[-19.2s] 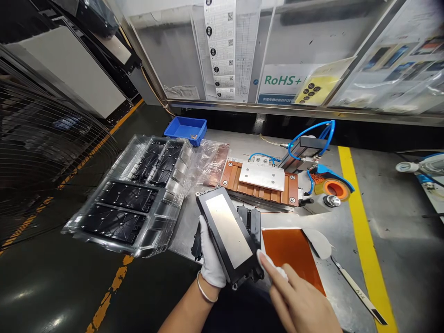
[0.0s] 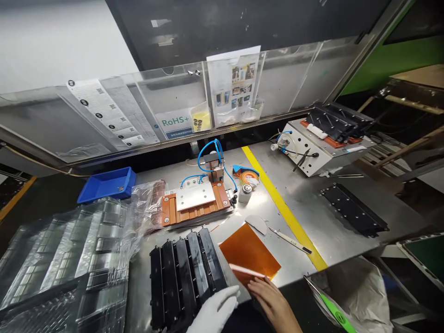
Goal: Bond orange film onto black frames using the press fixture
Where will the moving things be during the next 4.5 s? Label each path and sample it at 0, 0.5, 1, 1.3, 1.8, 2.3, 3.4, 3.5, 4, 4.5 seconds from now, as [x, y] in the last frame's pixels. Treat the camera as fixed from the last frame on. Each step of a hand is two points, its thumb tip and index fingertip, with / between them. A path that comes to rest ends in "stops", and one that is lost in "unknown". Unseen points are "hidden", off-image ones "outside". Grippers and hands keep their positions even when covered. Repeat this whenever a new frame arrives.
large orange film sheet: [248, 256] [241, 258] [231, 286] [234, 289] [160, 315] [119, 315] [127, 298] stops
orange film strip: hidden hidden hidden hidden hidden [229, 244] [201, 222] [199, 214] [195, 201] [195, 199]
left hand: [235, 297]/[239, 287] [238, 268]/[243, 272] [236, 266]/[242, 277] [238, 275]/[243, 278] [110, 308]/[126, 307] [111, 299]/[107, 274] [178, 223]/[179, 230] [175, 214]/[176, 221] [175, 202]/[174, 208] [177, 202]/[173, 206]
right hand: [256, 293]/[247, 287] [237, 277]/[231, 260] [229, 263]/[227, 264] [238, 259]/[235, 261] unknown

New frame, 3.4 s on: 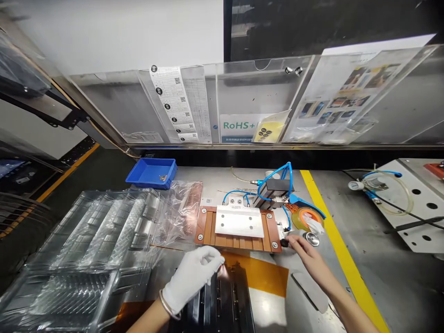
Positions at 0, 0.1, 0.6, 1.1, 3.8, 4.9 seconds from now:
orange film strip: [254, 274] [253, 260] [242, 229] [240, 225] hidden hidden
black plastic frame: [191, 310] [191, 310] [191, 310] [191, 310] [191, 310] [240, 226]
left hand: [223, 260]/[221, 268] [222, 246]/[219, 253] [219, 221]/[215, 228] [218, 219]/[214, 224] [238, 248]/[242, 239] [218, 228]/[215, 226]
right hand: [288, 239]/[284, 242] [288, 233]/[279, 236] [264, 223]/[270, 238] [258, 217]/[265, 229] unknown

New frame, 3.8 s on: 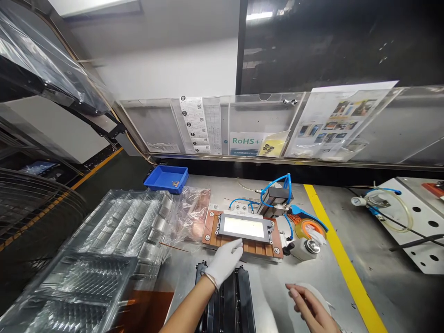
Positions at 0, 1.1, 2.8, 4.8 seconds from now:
black plastic frame: [243, 228] [246, 233] [248, 307] hidden
left hand: [243, 246]/[247, 240] [225, 229]/[222, 228] unknown

